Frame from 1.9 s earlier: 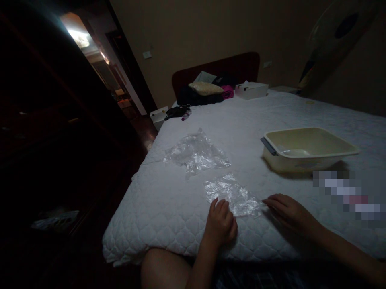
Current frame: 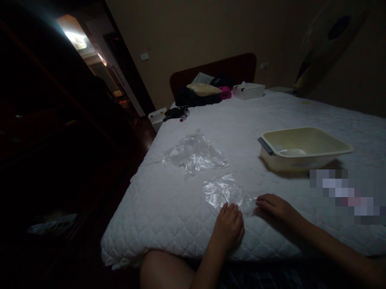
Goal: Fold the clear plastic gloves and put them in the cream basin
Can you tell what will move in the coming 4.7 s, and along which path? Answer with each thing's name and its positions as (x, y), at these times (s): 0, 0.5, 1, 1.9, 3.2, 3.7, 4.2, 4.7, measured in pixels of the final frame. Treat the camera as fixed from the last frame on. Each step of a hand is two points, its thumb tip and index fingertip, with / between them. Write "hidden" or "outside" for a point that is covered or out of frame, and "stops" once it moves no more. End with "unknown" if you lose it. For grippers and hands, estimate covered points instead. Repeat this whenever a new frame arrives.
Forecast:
right hand: (260, 208)/(255, 205) (263, 205)/(255, 203) (266, 220)/(255, 218) (247, 202)/(251, 201) (263, 208)/(254, 204) (252, 207)/(256, 209) (249, 203)/(248, 205) (249, 201)/(245, 198)

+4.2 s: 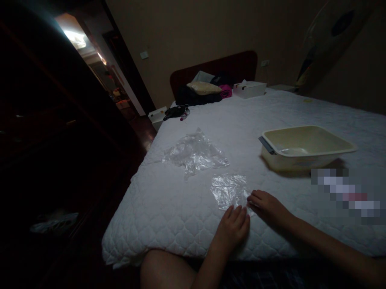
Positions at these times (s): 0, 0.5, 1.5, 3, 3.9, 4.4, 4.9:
clear plastic glove: (231, 192) (230, 192) (232, 196) (224, 198) (233, 200) (234, 200) (234, 203)
left hand: (246, 224)/(248, 218) (243, 221)/(246, 214) (210, 191)/(211, 188) (212, 189)/(209, 185) (215, 192)/(213, 200) (219, 197)/(215, 196) (216, 199)/(215, 199)
right hand: (250, 203)/(249, 205) (250, 200)/(246, 198) (243, 187)/(243, 186) (231, 204)/(228, 202) (247, 193)/(249, 195) (248, 197)/(249, 194) (251, 202)/(248, 196)

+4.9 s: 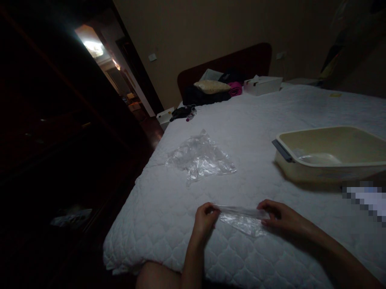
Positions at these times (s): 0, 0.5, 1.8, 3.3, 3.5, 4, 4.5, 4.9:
clear plastic glove: (241, 219) (235, 219) (237, 220) (239, 218) (239, 217) (238, 206) (241, 205) (241, 205)
left hand: (219, 211)/(219, 211) (216, 216)/(218, 212) (231, 236)/(232, 219) (234, 223)/(239, 217) (233, 223)/(238, 217) (233, 217)/(236, 218) (233, 211)/(235, 215) (234, 210)/(235, 213)
right hand: (262, 219)/(259, 211) (237, 249)/(233, 222) (250, 240)/(244, 216) (254, 225)/(242, 217) (254, 225)/(243, 217) (248, 217)/(245, 218) (247, 210)/(248, 216) (247, 212)/(248, 212)

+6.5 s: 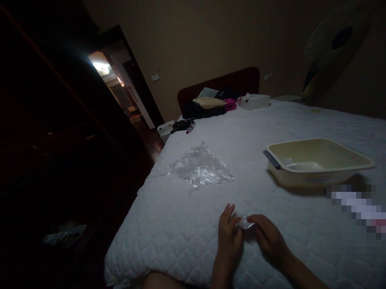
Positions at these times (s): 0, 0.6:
clear plastic glove: (245, 224) (240, 218)
left hand: (237, 227)/(240, 218) (240, 219)/(240, 221)
right hand: (256, 227)/(248, 220) (247, 211)/(244, 207)

